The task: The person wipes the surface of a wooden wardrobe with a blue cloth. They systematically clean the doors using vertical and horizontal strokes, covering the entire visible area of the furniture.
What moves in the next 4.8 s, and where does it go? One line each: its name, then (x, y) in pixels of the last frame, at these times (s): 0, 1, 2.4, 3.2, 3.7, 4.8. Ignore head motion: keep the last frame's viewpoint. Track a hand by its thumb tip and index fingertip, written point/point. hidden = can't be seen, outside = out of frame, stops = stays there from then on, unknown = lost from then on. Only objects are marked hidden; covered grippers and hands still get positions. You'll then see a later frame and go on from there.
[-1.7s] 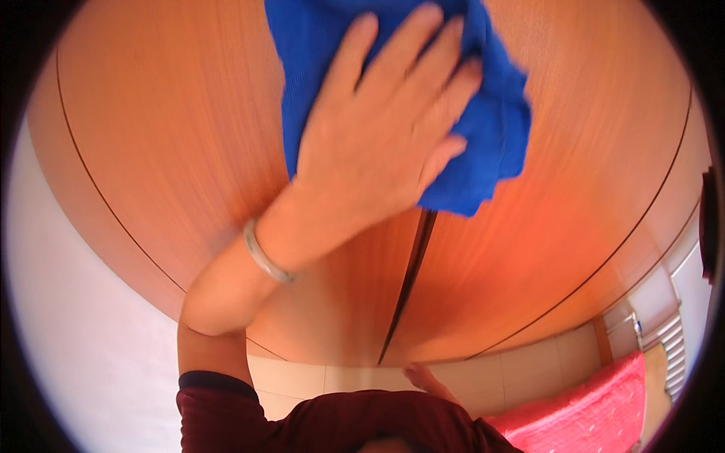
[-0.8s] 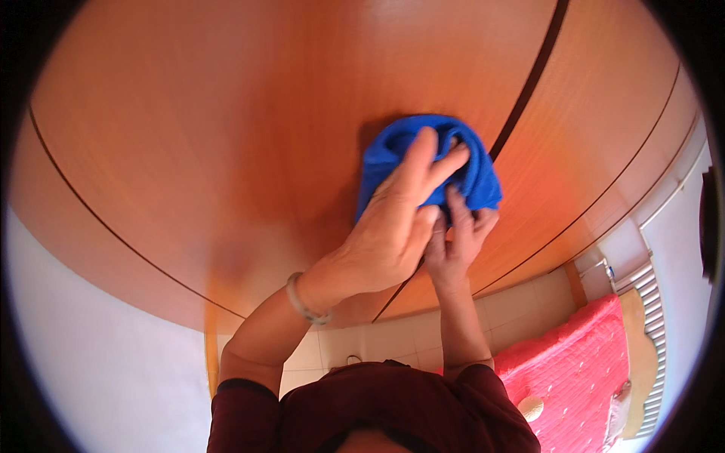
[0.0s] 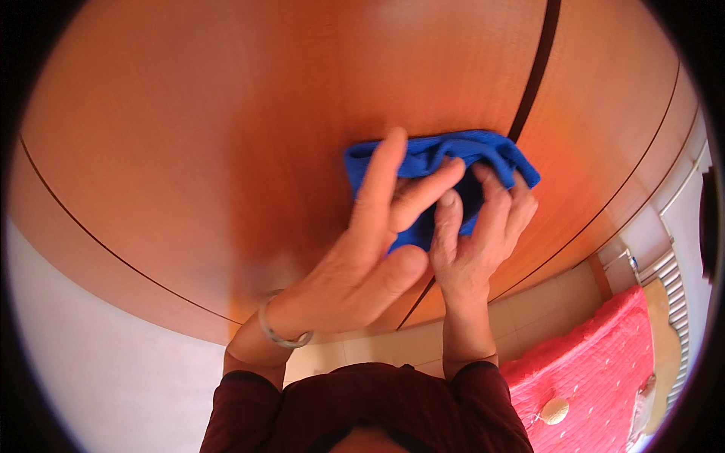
blue cloth: (439, 181) (355, 220) (286, 276) (330, 317) (343, 318) (287, 324)
left hand: (427, 268)/(387, 131) (129, 265)/(99, 248) (138, 271)/(112, 241) (140, 270)/(110, 249) (132, 269)/(109, 249) (111, 291)/(112, 277)
right hand: (446, 188)/(479, 164) (309, 207)/(372, 168) (271, 259)/(312, 258) (344, 312)/(362, 311) (360, 315)/(365, 314) (306, 326)/(310, 327)

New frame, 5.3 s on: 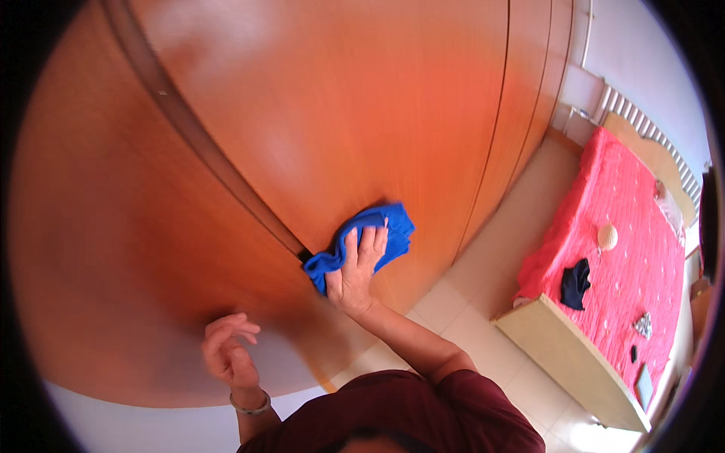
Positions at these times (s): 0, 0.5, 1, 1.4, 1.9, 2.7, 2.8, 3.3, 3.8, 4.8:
blue cloth: (360, 246) (200, 8) hidden (219, 71) (289, 247) hidden hidden (197, 195) (222, 267) hidden
left hand: (235, 346)/(229, 327) (247, 342)/(242, 332) (251, 340)/(245, 330) (237, 343)/(235, 332) (237, 334)/(233, 322) (244, 394)/(233, 360) (236, 396)/(225, 356) (164, 304)/(158, 261) (251, 233)/(196, 223) unknown
right hand: (329, 259)/(355, 224) (165, 59)/outside unknown

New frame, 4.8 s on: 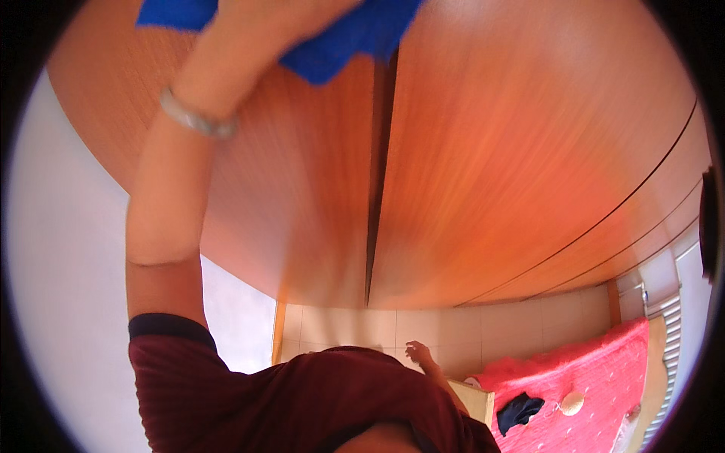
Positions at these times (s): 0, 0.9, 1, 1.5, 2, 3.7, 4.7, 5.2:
blue cloth: hidden (316, 251) (313, 224) outside hidden (212, 142) (385, 77) (492, 228)
right hand: (403, 351)/(403, 347) (411, 367)/(411, 370) (408, 348)/(408, 350) (333, 142)/(336, 142) (299, 55)/(305, 56) (401, 403)/(402, 404) (414, 391)/(414, 391) (412, 406)/(409, 408)

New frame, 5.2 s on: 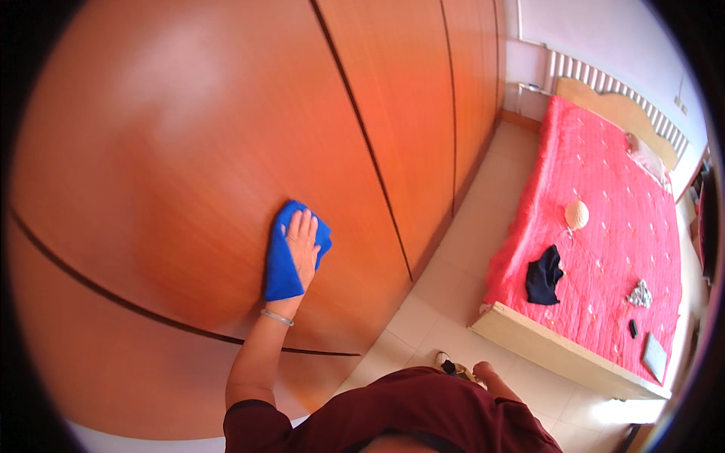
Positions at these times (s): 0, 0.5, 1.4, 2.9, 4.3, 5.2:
blue cloth: (294, 247) (331, 229) (343, 179) (345, 157) hidden (367, 65)
left hand: (317, 247)/(310, 217) (345, 234)/(350, 210) (359, 177)/(358, 148) (347, 173)/(325, 139) (285, 220)/(266, 208) (292, 214)/(268, 206)
right hand: (475, 374)/(476, 377) (489, 379)/(489, 381) (485, 366)/(483, 369) (329, 171)/(335, 139) unknown

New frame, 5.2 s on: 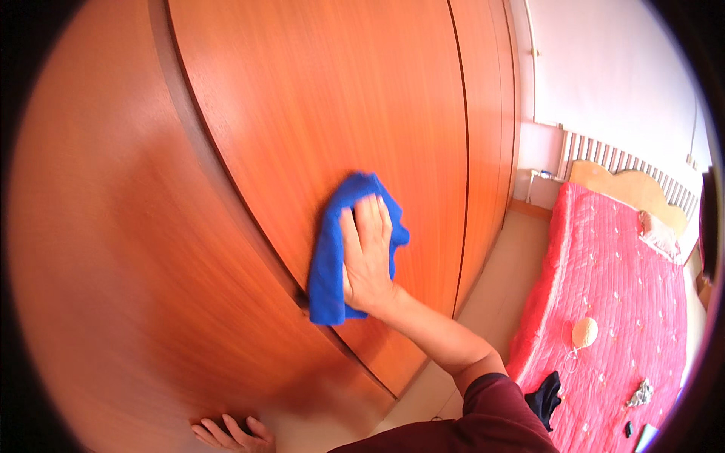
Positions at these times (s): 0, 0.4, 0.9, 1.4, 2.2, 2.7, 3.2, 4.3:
blue cloth: (355, 247) (292, 64) outside (454, 75) (426, 129) (257, 153) (403, 40) outside
left hand: (253, 416)/(224, 412) (252, 412)/(226, 408) (257, 402)/(232, 396) (258, 393)/(232, 386) (249, 418)/(220, 414) (260, 417)/(239, 410) (302, 381)/(277, 377) (301, 374)/(273, 371)
right hand: (332, 251)/(342, 208) (252, 49)/outside outside (450, 55)/(456, 39) (419, 107)/(443, 91) (229, 212)/(199, 128) (393, 23)/outside outside

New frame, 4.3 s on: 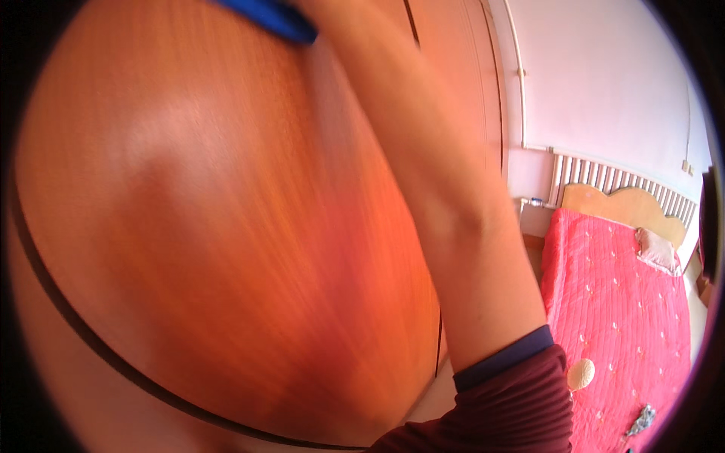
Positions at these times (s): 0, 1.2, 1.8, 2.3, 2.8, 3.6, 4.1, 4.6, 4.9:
blue cloth: (270, 14) (417, 331) (245, 149) (193, 276) (390, 321) (404, 346) (266, 307) (276, 371) (371, 374)
right hand: outside (420, 313)/(428, 311) (180, 145)/(234, 63) (142, 328)/(128, 233) (373, 323)/(379, 301) (408, 330)/(422, 323) (238, 281)/(263, 220) (248, 399)/(254, 359) (365, 364)/(373, 349)

